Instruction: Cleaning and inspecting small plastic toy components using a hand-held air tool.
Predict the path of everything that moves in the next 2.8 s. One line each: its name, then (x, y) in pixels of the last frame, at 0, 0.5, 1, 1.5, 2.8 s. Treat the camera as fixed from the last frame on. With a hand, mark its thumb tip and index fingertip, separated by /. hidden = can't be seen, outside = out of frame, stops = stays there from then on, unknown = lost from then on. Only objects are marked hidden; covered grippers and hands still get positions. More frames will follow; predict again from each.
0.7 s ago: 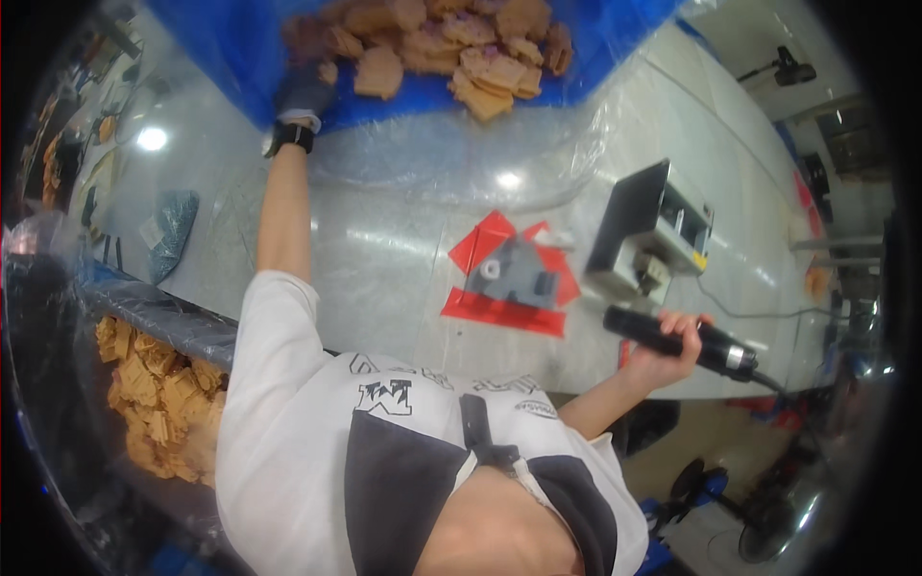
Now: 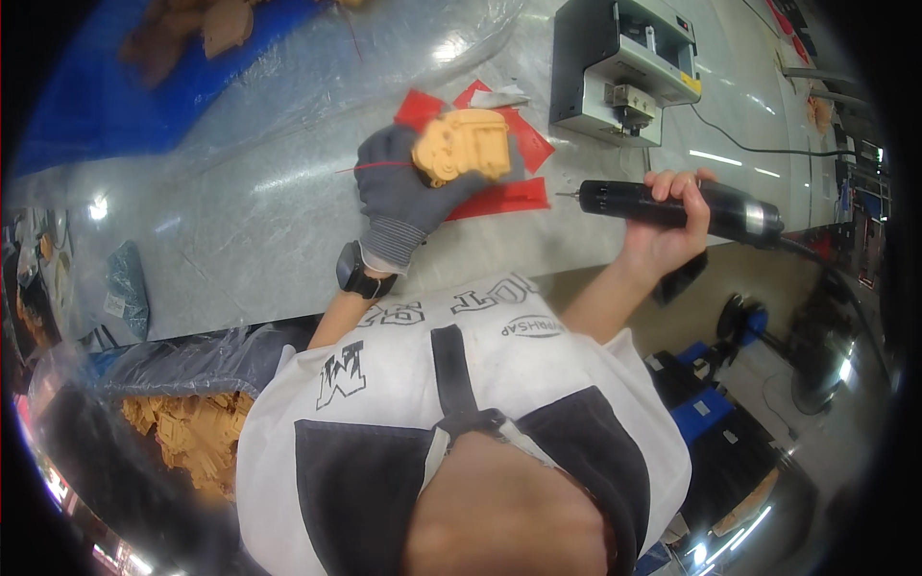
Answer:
black corded power screwdriver: (677, 207) (679, 209) (680, 211) (675, 206) (627, 191)
left hand: (462, 176)/(429, 138) (305, 179)/(238, 116) (466, 185)/(475, 110) (452, 190)/(455, 110) (453, 128)/(464, 107)
right hand: (691, 190)/(703, 168) (698, 191)/(708, 171) (701, 194)/(711, 175) (695, 190)/(704, 170) (588, 184)/(616, 125)

